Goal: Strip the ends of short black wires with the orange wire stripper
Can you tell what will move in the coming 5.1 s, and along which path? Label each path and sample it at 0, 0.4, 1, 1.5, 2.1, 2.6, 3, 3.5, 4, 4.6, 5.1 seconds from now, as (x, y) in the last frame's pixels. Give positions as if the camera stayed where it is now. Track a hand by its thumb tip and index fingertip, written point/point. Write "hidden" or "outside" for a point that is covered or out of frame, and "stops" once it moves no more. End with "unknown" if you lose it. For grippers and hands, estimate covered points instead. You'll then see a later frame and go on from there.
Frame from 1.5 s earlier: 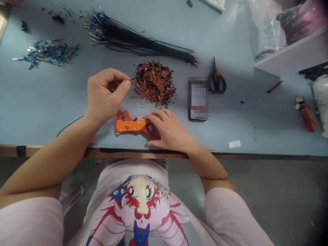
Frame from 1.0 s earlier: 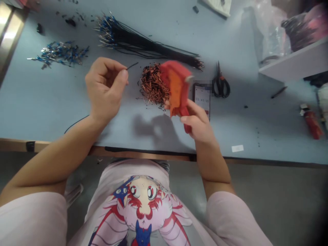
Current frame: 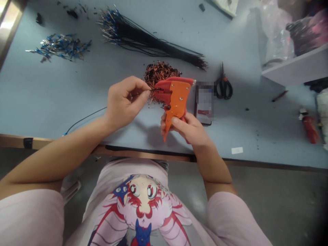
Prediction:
orange and red wire stripper: (177, 104) (178, 105) (175, 103) (176, 105) (176, 104) (179, 101) (177, 104) (176, 106) (175, 105) (196, 96) (183, 98)
short black wire with blue terminal: (104, 109) (104, 108) (105, 110) (105, 106) (106, 107) (103, 105) (103, 104) (104, 104) (106, 105) (117, 109) (115, 104)
left hand: (149, 91)/(148, 95) (149, 91)/(148, 96) (149, 92)/(148, 97) (149, 93)/(148, 96) (146, 95)/(147, 98) (145, 91)/(144, 95) (146, 91)/(144, 94) (146, 93)/(146, 97) (148, 93)/(150, 98) (157, 114)/(159, 115) (153, 115)/(157, 119)
right hand: (170, 119)/(164, 117) (172, 117)/(166, 121) (171, 114)/(165, 121) (172, 118)/(163, 121) (174, 111)/(169, 124) (175, 114)/(164, 118) (173, 117)/(162, 121) (171, 115)/(166, 127) (174, 119)/(162, 121) (167, 114)/(171, 112) (166, 118)/(171, 109)

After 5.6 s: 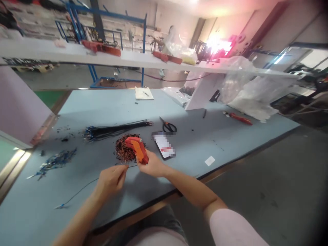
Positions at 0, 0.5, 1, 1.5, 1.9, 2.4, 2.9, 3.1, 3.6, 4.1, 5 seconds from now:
orange and red wire stripper: (138, 150) (133, 154) (128, 175) (131, 171) (134, 168) (133, 169) (145, 139) (144, 140) (143, 147) (143, 147) (136, 159)
short black wire with blue terminal: (94, 180) (94, 180) (91, 189) (95, 185) (95, 184) (97, 183) (92, 186) (93, 185) (99, 181) (93, 186) (88, 188)
left hand: (123, 170)/(128, 169) (127, 167)/(128, 169) (131, 178)/(129, 174) (132, 175)/(132, 177) (132, 175)/(132, 174) (130, 175)/(129, 175) (123, 164)/(124, 163) (122, 163)/(123, 163) (130, 168)/(131, 167) (122, 161)/(123, 161) (118, 161)/(119, 160)
right hand: (138, 166)/(138, 159) (137, 168)/(134, 159) (138, 176)/(130, 170) (139, 174)/(131, 169) (139, 173)/(132, 169) (139, 171)/(135, 166) (144, 153)/(141, 147) (145, 155)/(142, 149) (143, 164)/(138, 157) (141, 163)/(138, 156) (134, 176)/(133, 172)

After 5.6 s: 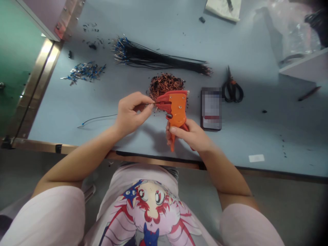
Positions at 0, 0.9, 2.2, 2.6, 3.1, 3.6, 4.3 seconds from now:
right hand: (168, 130)/(168, 131) (168, 131)/(168, 132) (167, 130)/(166, 132) (169, 122)/(175, 137) (171, 127)/(167, 128) (170, 128)/(168, 132) (174, 126)/(167, 128)

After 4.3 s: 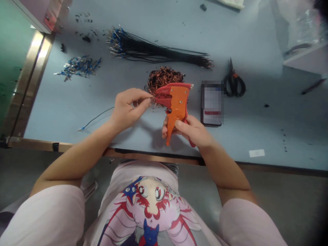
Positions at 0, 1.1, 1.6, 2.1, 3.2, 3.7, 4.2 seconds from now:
orange and red wire stripper: (178, 109) (178, 109) (179, 110) (177, 114) (178, 109) (154, 132) (156, 134)
short black wire with blue terminal: (113, 107) (112, 108) (112, 108) (112, 109) (112, 107) (98, 95) (121, 101)
left hand: (151, 100)/(153, 102) (151, 100)/(152, 103) (150, 101)/(150, 106) (151, 104)/(151, 107) (151, 103)/(150, 107) (139, 86)/(142, 86) (158, 114)/(161, 114)
right hand: (173, 122)/(166, 124) (172, 124)/(166, 122) (176, 126)/(167, 126) (173, 129)/(167, 130) (172, 120)/(170, 130) (162, 138)/(161, 129) (170, 118)/(166, 113)

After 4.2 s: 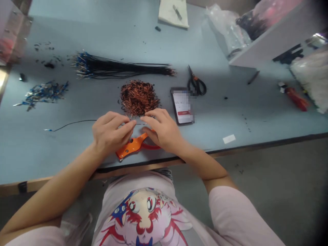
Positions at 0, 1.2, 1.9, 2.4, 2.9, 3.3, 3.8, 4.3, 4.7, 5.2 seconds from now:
short black wire with blue terminal: (92, 121) (130, 122) (101, 123) (102, 124) (109, 130) (77, 128) (95, 137) (86, 133) (82, 139) (80, 142)
left hand: (133, 125)/(136, 125) (129, 125)/(131, 128) (133, 130)/(133, 135) (134, 135)/(133, 139) (134, 146)/(131, 153) (119, 113)/(124, 112) (136, 125)/(139, 124) (126, 117)/(129, 118) (119, 113)/(121, 113) (113, 110)/(116, 106)
right hand: (145, 127)/(141, 123) (153, 118)/(146, 122) (145, 129)/(144, 132) (146, 133)/(145, 135) (146, 145)/(149, 146) (152, 112)/(156, 116) (144, 123)/(141, 124) (152, 116)/(151, 121) (159, 122)/(148, 119) (147, 158)/(143, 137)

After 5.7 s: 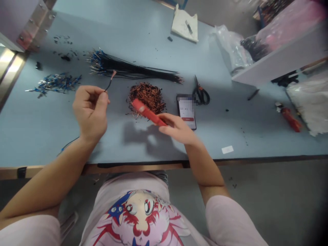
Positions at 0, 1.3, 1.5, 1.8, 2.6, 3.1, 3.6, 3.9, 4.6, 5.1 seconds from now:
orange and red wire stripper: (149, 113) (149, 124) (149, 124) (149, 124) (149, 122) (154, 116) (162, 107) (157, 114) (152, 119) (153, 117)
short black wire with blue terminal: (77, 139) (96, 143) (97, 142) (98, 142) (97, 142) (90, 145) (91, 139) (87, 134) (91, 132) (93, 131)
left hand: (105, 93)/(105, 94) (141, 124)/(146, 123) (142, 124)/(146, 122) (142, 124)/(146, 123) (142, 124)/(146, 123) (137, 120)/(141, 117) (135, 114)/(135, 116) (124, 104)/(126, 105) (128, 110)/(130, 110) (129, 112)/(130, 113)
right hand: (159, 129)/(154, 122) (164, 127)/(147, 137) (162, 127)/(145, 137) (159, 127)/(149, 139) (156, 127)/(150, 137) (162, 110)/(150, 127) (162, 116)/(154, 118) (156, 126)/(154, 127) (152, 132)/(148, 131) (151, 126)/(153, 135)

